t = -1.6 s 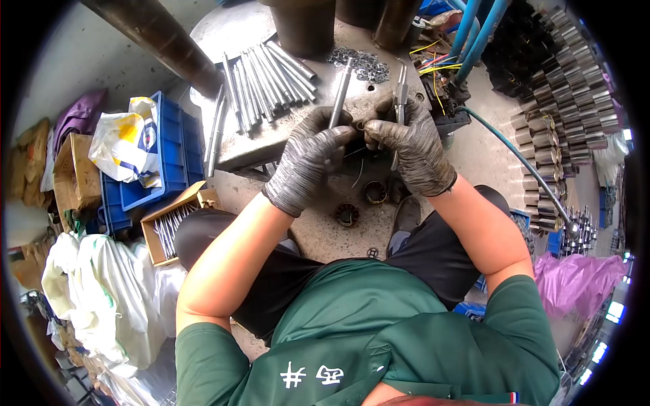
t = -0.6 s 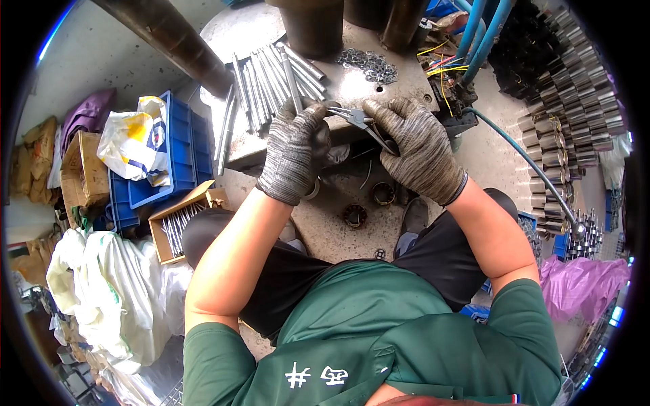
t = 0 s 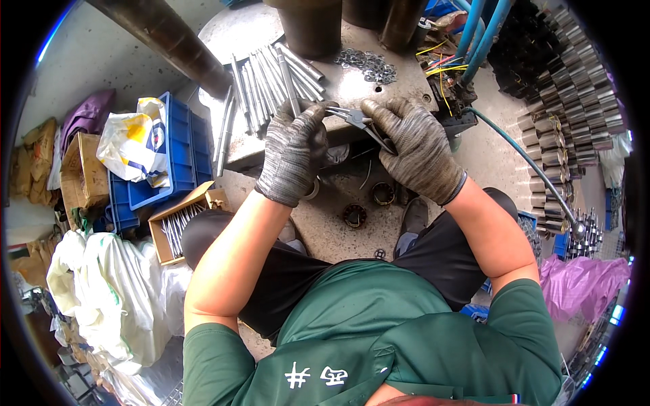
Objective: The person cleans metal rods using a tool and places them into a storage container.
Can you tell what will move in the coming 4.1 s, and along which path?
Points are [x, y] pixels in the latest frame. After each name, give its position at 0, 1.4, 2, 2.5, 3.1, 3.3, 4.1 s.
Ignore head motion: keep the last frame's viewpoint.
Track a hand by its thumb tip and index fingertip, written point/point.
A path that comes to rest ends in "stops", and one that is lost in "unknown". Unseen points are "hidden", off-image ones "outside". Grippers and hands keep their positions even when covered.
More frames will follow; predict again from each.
bent-nose circlip pliers: [360, 120] [385, 145] [378, 146] [397, 122] [412, 83] [416, 68] [401, 66]
silver metal rod: [291, 91] [353, 136] [338, 138] [210, 111] [225, 107] hidden hidden
left hand: [321, 106]/[315, 106] [342, 138]/[351, 134] [324, 129]/[346, 131] [212, 118]/[206, 103] [232, 111]/[223, 98] [250, 97]/[238, 85] [288, 104]/[262, 84]
right hand: [385, 144]/[364, 101] [403, 166]/[380, 133] [392, 175]/[371, 150] [403, 153]/[391, 139] [410, 116]/[405, 98] [411, 94]/[409, 80] [396, 87]/[401, 67]

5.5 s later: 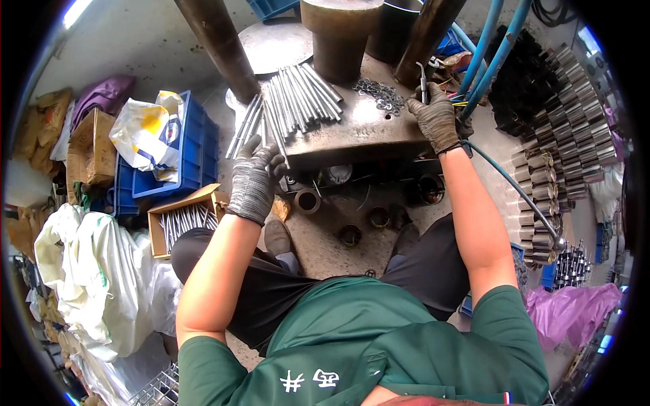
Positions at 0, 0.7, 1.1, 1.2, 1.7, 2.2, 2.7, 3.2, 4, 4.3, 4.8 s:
bent-nose circlip pliers: [424, 86] [406, 103] [398, 116] [397, 117] [409, 100] [372, 139] [375, 142] [407, 129] [410, 153] [388, 166] [383, 168]
silver metal rod: [263, 132] [326, 118] [362, 121] [362, 122] [327, 116] [316, 121] [319, 119] [357, 133] [372, 146] [377, 145] [368, 144]
left hand: [272, 146]/[258, 135] [340, 143]/[338, 132] [367, 145]/[365, 139] [368, 143]/[365, 138] [348, 133]/[342, 129] [339, 129]/[335, 128] [341, 134]/[336, 133] [348, 149]/[354, 143] [350, 150]/[362, 144] [354, 152]/[368, 146] [340, 161]/[359, 151]
right hand: [410, 101]/[416, 93] [388, 125]/[390, 118] [382, 140]/[381, 131] [382, 141]/[381, 133] [402, 115]/[408, 105] [394, 158]/[378, 123] [395, 153]/[377, 126] [410, 145]/[403, 119] [419, 174]/[404, 147] [400, 185]/[383, 160] [396, 187]/[376, 159]

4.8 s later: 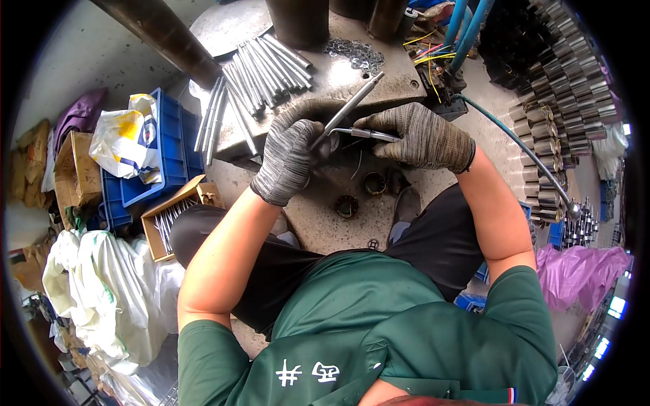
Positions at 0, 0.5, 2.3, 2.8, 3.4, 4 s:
bent-nose circlip pliers: [366, 134] [359, 138] [387, 90] [359, 101] [354, 110] [393, 91]
silver metal rod: [345, 110] [326, 95] hidden hidden hidden hidden
silver metal rod: hidden hidden [334, 86] [287, 87] [291, 89] [330, 96]
left hand: [315, 132]/[336, 119] [300, 111]/[324, 91] [356, 113]/[351, 111] [309, 99]/[308, 97] [317, 104]/[309, 101] [318, 112]/[325, 96]
right hand: [382, 153]/[356, 125] [370, 166]/[354, 151] [364, 114]/[367, 103] [391, 122]/[364, 83] [386, 119]/[354, 94] [399, 110]/[387, 82]

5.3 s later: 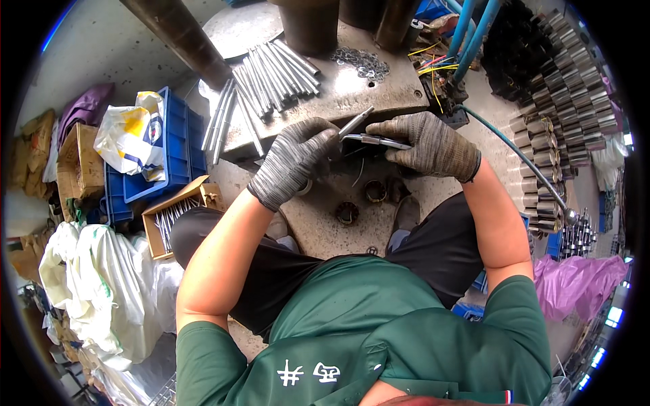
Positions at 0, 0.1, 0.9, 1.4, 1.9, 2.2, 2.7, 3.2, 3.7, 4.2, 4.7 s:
bent-nose circlip pliers: [375, 140] [374, 142] [387, 122] [384, 129] [389, 128] [394, 121] [379, 107] [384, 102] [392, 62] [411, 65] [409, 65]
silver metal rod: [343, 131] [344, 131] [274, 98] [220, 103] hidden hidden hidden hidden hidden hidden hidden
small bunch of silver rods: [219, 119] [219, 119] [219, 119] [222, 104] [219, 116] [181, 144] [166, 227] hidden hidden hidden hidden
left hand: [337, 133]/[340, 139] [337, 134]/[339, 142] [284, 108]/[289, 103] [232, 117]/[210, 101] [228, 130]/[207, 108] [190, 158]/[188, 149] [178, 230]/[171, 231] [175, 200]/[166, 196] [316, 86]/[300, 76] [333, 95]/[324, 88] [283, 76]/[262, 59]
right hand: [392, 156]/[370, 128] [391, 158]/[368, 131] [393, 150]/[371, 122] [389, 159]/[371, 133] [391, 154]/[373, 127] [400, 148]/[388, 134] [386, 130]/[376, 121] [388, 126]/[378, 117] [382, 79]/[374, 72] [402, 84]/[394, 79] [403, 86]/[395, 79]

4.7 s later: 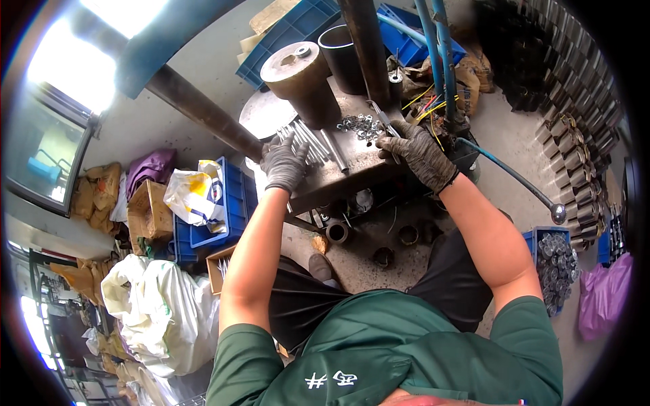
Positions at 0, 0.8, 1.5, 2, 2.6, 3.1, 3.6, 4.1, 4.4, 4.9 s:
bent-nose circlip pliers: [385, 122] [387, 116] [388, 151] [387, 162] [380, 149] [362, 150] [351, 170] stops
silver metal rod: [282, 187] [281, 189] [270, 186] [264, 170] [312, 161] [306, 159] [298, 159] stops
left hand: [306, 147]/[290, 135] [273, 146]/[267, 138] [273, 183]/[265, 171] [269, 170]/[259, 156] [336, 173]/[341, 172] [330, 167]/[330, 168] [324, 169]/[321, 172] stops
right hand: [381, 142]/[379, 136] [383, 136]/[379, 129] [392, 155]/[391, 146] [393, 164]/[390, 159] [363, 171]/[366, 163] [362, 177]/[358, 160] [374, 179]/[350, 157] stops

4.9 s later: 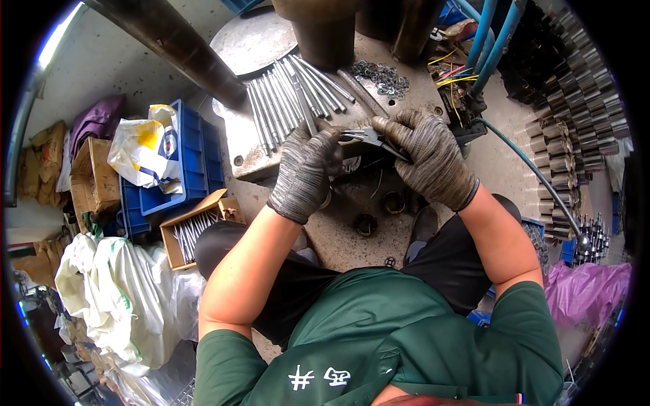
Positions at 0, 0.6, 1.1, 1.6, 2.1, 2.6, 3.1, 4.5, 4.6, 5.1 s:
bent-nose circlip pliers: [373, 137] [408, 111] [415, 134] [394, 153] [387, 160] [380, 158] [420, 96] [426, 107] [421, 110] [384, 137]
silver metal rod: [307, 113] [350, 118] [363, 133] [373, 138] [366, 137] [357, 130] [326, 104] [368, 118] [367, 120] [316, 109]
left hand: [335, 132]/[330, 132] [339, 141]/[347, 136] [333, 143]/[345, 125] [348, 150]/[362, 137] [340, 156]/[356, 137] [333, 144]/[353, 121] [329, 128]/[330, 107] [381, 135]/[380, 134] [381, 135]/[381, 137] [341, 123]/[340, 125]
right hand: [401, 156]/[376, 119] [412, 128]/[408, 95] [425, 160]/[410, 126] [409, 172]/[387, 140] [401, 181]/[379, 150] [392, 181]/[371, 145] [430, 106]/[423, 92] [399, 130]/[401, 128] [393, 136]/[395, 128] [411, 154]/[386, 118]

